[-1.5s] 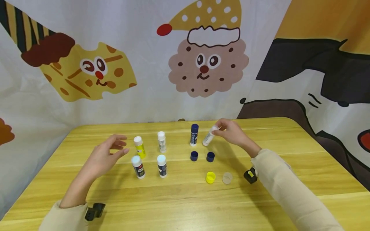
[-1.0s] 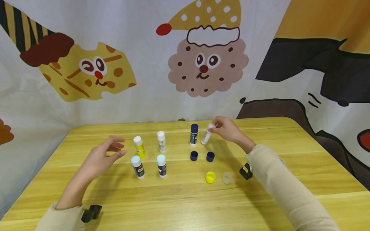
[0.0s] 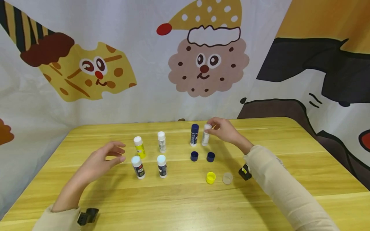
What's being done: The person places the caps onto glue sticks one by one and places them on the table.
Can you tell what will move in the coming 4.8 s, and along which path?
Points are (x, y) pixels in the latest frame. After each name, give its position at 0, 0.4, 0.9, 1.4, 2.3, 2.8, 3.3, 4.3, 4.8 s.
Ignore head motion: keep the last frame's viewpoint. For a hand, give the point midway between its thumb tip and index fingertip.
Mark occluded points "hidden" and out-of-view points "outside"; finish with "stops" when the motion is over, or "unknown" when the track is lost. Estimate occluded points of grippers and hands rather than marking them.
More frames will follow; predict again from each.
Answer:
navy cap: (210, 157) (210, 157) (210, 157) (210, 157) (210, 157) (211, 157) (214, 157) (217, 154) (217, 152)
left hand: (126, 152) (129, 158) (133, 163) (136, 164) (139, 165) (140, 166) (140, 165) (136, 161) (140, 157)
right hand: (207, 128) (212, 131) (215, 142) (214, 153) (212, 157) (212, 159) (215, 159) (218, 156) (218, 154)

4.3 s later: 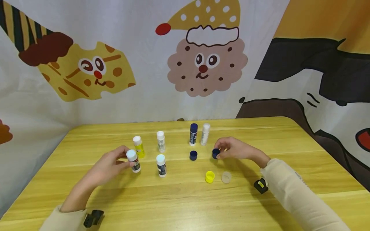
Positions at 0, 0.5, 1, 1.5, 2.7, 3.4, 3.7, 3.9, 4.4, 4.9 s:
navy glue stick: (134, 162) (135, 160) (139, 161) (150, 160) (176, 166) (179, 167) stops
navy cap: (216, 153) (216, 152) (215, 148) (210, 151) (196, 164) (198, 165) (198, 165) (198, 165) (198, 167) (197, 168)
left hand: (135, 160) (139, 157) (145, 158) (157, 158) (183, 168) (188, 171) stops
right hand: (217, 156) (217, 153) (215, 151) (209, 153) (195, 166) (195, 167) (195, 167) (195, 168) (196, 170) (195, 171)

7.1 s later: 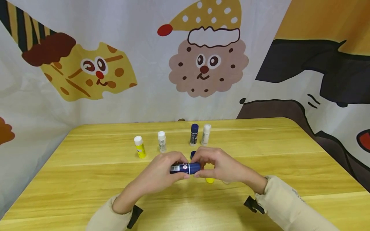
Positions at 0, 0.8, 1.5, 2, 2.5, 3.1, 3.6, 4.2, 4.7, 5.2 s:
navy glue stick: (181, 169) (180, 165) (191, 152) (202, 144) (211, 140) (217, 138) (222, 138) (219, 137) stops
navy cap: (195, 168) (197, 163) (210, 149) (219, 143) (226, 137) (228, 133) (230, 130) (224, 129) (221, 127) (220, 127)
left hand: (189, 173) (190, 168) (173, 154) (160, 152) (153, 152) (148, 152) (145, 151) (142, 153) (141, 154) (144, 155)
right hand: (194, 171) (197, 167) (210, 154) (219, 147) (226, 141) (230, 135) (231, 132) (224, 130) (220, 129) (219, 129)

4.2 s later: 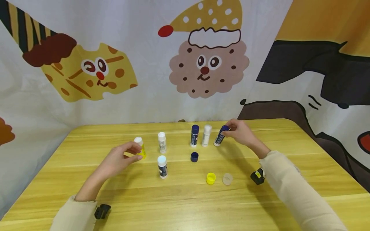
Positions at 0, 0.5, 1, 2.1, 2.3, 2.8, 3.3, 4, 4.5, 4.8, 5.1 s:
left hand: (142, 154) (141, 155) (144, 156) (150, 156) (146, 154) (141, 153) (134, 152) (134, 145) (139, 143) stops
right hand: (225, 131) (221, 130) (220, 130) (227, 130) (228, 131) (228, 138) (224, 148) (214, 166) (211, 173) (211, 175) (211, 177)

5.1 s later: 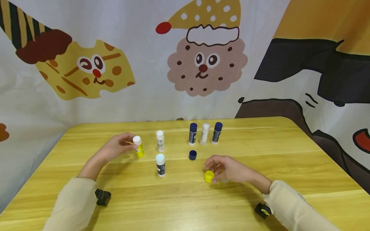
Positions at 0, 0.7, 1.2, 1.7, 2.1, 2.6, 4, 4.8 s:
yellow glue stick: (139, 147) (139, 148) (139, 148) (138, 147) (139, 146) (143, 146) (167, 149) (179, 155)
yellow cap: (209, 176) (209, 177) (210, 176) (211, 169) (212, 162) (211, 157) (202, 150) (196, 152)
left hand: (138, 143) (139, 145) (138, 144) (139, 143) (141, 143) (147, 143) (173, 151) (185, 158)
right hand: (209, 175) (209, 177) (210, 175) (212, 168) (213, 162) (211, 158) (202, 152) (193, 155)

